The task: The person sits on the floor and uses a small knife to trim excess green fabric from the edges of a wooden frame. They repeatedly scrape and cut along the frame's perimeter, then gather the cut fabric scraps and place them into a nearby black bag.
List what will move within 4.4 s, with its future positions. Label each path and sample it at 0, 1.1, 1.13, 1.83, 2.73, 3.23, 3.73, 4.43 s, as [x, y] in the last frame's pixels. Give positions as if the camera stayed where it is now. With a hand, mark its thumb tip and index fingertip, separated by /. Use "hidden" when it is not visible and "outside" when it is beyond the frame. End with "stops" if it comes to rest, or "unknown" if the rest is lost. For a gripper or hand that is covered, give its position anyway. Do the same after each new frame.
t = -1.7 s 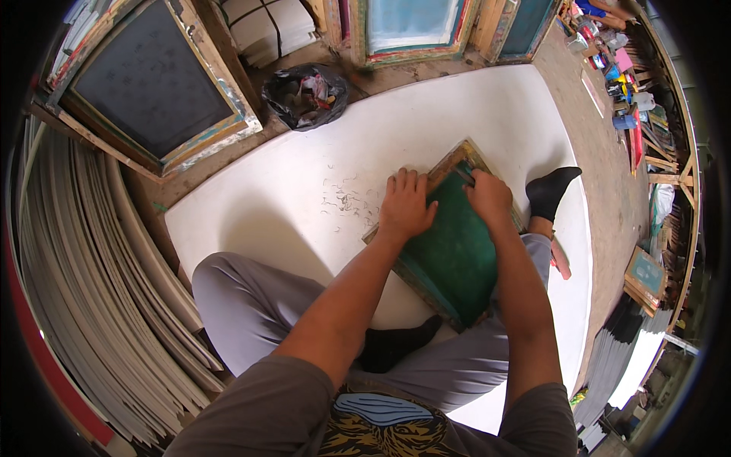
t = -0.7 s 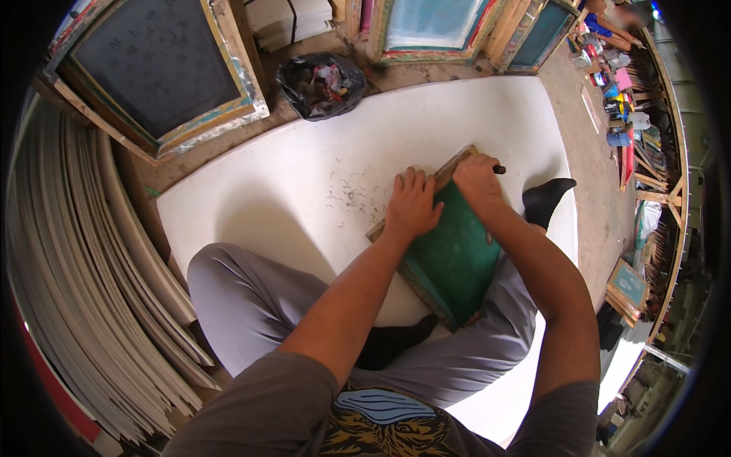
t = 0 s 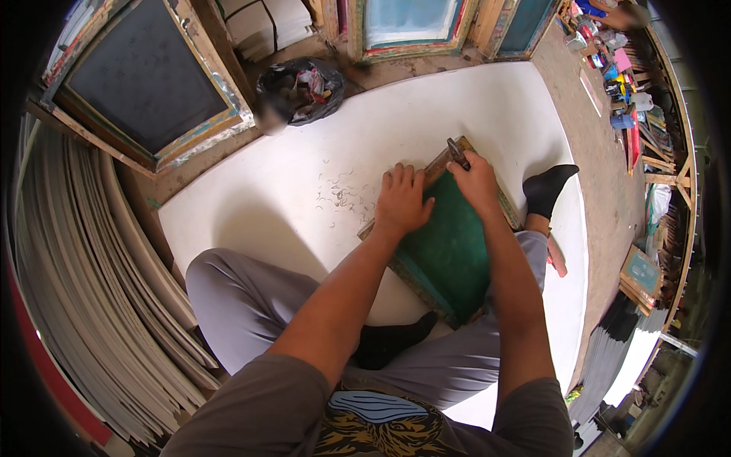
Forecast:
black-handled pliers: [459, 157] [434, 217] [435, 217] [476, 221] [445, 231] [404, 204] hidden hidden
claw hammer with reddish handle: [556, 255] [556, 255] [556, 255] [556, 255] [547, 256] [539, 215] [466, 177] [471, 174]
left hand: [431, 199]/[419, 171] [426, 191]/[410, 164] [428, 198]/[413, 173] [480, 203]/[486, 206] [453, 212]/[457, 214] [413, 216]/[403, 200] [392, 233]/[396, 200] [393, 235]/[399, 201]
right hand: [451, 167]/[459, 168] [425, 232]/[432, 216] [423, 232]/[430, 214] [546, 216]/[551, 211] [542, 243]/[546, 243] [522, 204]/[531, 201] [451, 171]/[457, 159] [459, 168]/[463, 158]

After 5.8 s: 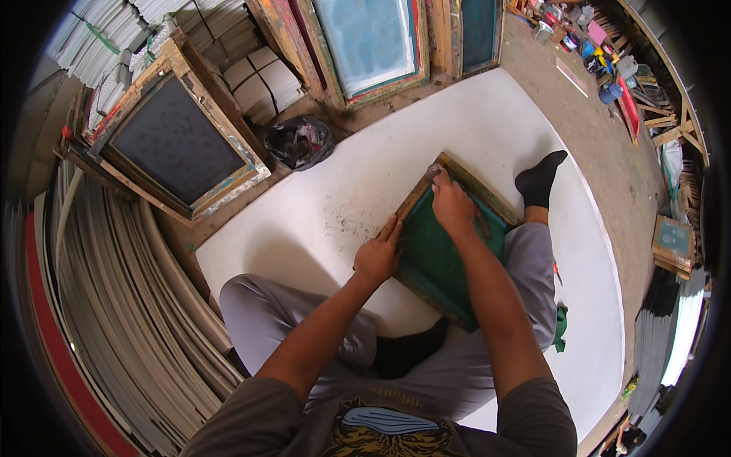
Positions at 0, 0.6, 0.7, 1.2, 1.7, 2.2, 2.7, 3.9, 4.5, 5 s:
claw hammer with reddish handle: [441, 183] [444, 185] [443, 186] [419, 202] [417, 206] [387, 247] [400, 239] [542, 246] [552, 282] [562, 281]
left hand: [399, 252]/[398, 222] [400, 252]/[398, 222] [400, 252]/[398, 222] [387, 265]/[378, 234] [384, 272]/[377, 241] [377, 278]/[372, 248] [376, 281]/[371, 251] [363, 275]/[359, 252] [364, 271]/[361, 250] [382, 254]/[376, 234]
right hand: [436, 187]/[444, 172] [438, 184]/[447, 168] [436, 189]/[442, 173] [417, 205]/[423, 188] [416, 209]/[421, 194] [391, 248]/[395, 229] [401, 236]/[406, 219] [546, 205]/[544, 209] [560, 256]/[557, 262] [535, 218]/[538, 216]

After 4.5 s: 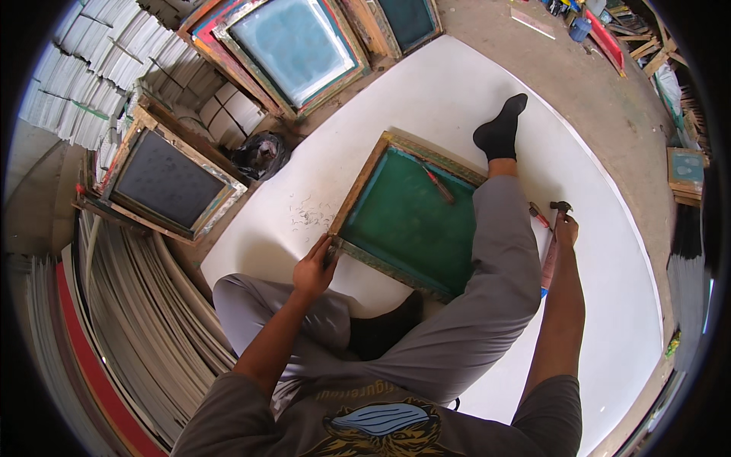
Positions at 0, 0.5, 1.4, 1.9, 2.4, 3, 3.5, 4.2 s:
black-handled pliers: hidden [340, 236] [343, 243] [331, 240] [312, 260] [321, 258] [458, 251] [511, 284]
blue utility knife: hidden hidden hidden hidden hidden hidden [538, 299] [546, 285]
left hand: [336, 258]/[329, 239] [348, 239]/[340, 222] [353, 250]/[345, 231] [345, 245]/[334, 232] [311, 237]/[320, 239] [322, 232]/[336, 231] [354, 259]/[351, 245] [405, 265]/[404, 256]
right hand: [559, 211]/[558, 218] [509, 173]/[513, 170] [398, 171]/[405, 170] [342, 201]/[346, 200] [332, 237]/[340, 226] [342, 272]/[349, 240] [444, 261]/[472, 252] [538, 288]/[546, 287]

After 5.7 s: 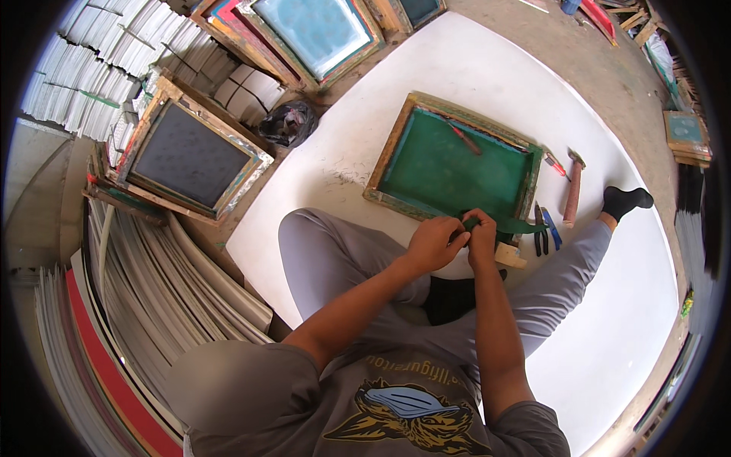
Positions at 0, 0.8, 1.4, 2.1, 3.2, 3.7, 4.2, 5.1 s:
green fabric strip: [491, 225] [393, 222] [410, 224] [430, 214] [441, 218] [441, 216] [504, 210] [575, 210]
left hand: [464, 236]/[459, 232] [367, 196]/[363, 194] [369, 194]/[366, 192] [371, 195]/[364, 192] [369, 195]/[365, 192] [359, 190]/[355, 191] [389, 207]/[387, 197] [453, 239]/[458, 229]
right hand: [467, 224]/[461, 218] [404, 217]/[397, 212] [432, 226]/[427, 221] [387, 204]/[386, 198] [385, 203]/[384, 202] [388, 197]/[399, 197] [550, 191]/[550, 197] [583, 212]/[589, 210]

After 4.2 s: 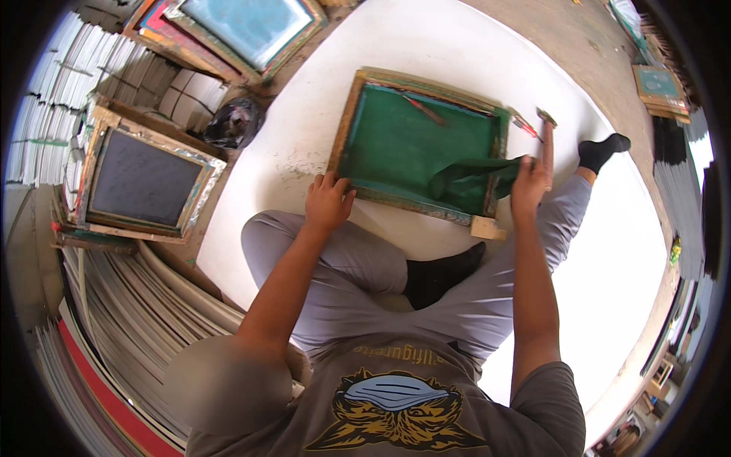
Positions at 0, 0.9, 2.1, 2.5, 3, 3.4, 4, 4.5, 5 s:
green fabric strip: [477, 181] [555, 174] [536, 173] stops
left hand: [354, 193]/[349, 183] [426, 217]/[430, 206] [410, 214]/[415, 203] [416, 218]/[420, 202] [431, 225]/[422, 207] [428, 214]/[420, 196] [367, 139]/[347, 113] [368, 126]/[354, 115] [384, 127]/[362, 125]
right hand: [525, 157]/[525, 162] [562, 174]/[567, 171] [484, 193]/[489, 198] [484, 192]/[489, 195] [485, 191]/[491, 195] [486, 189]/[493, 191] [488, 194]/[492, 196] [501, 196]/[511, 200] [448, 161]/[461, 149]

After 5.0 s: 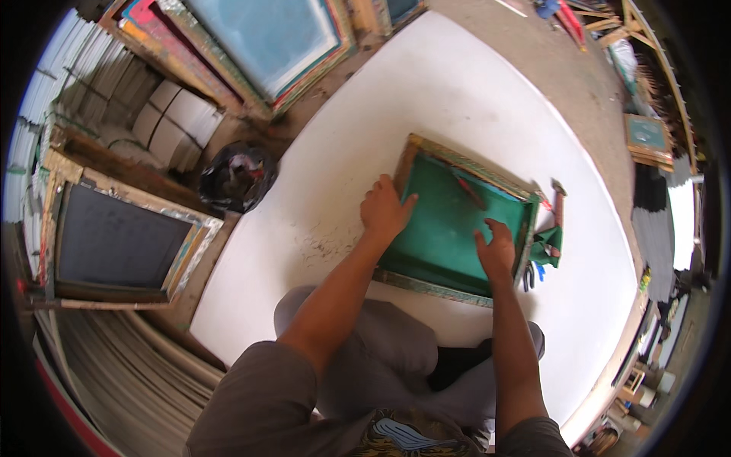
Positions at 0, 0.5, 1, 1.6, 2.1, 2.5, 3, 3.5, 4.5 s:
red-handled screwdriver: [468, 190] [480, 188] [490, 183] stops
small dark scraps: [327, 247] [327, 247] [327, 247] [317, 251] [311, 242] [309, 238] [321, 234] [322, 240] [326, 241]
left hand: [414, 196]/[387, 189] [388, 190]/[380, 187] [304, 276]/[285, 236] [292, 263]/[288, 236] stops
right hand: [473, 236]/[486, 223] [404, 274]/[408, 262] [358, 281]/[368, 245] [331, 299]/[310, 272] [316, 275]/[311, 244] [308, 266]/[307, 235] [331, 238]/[346, 207] [329, 250]/[351, 220] [338, 264]/[334, 238]

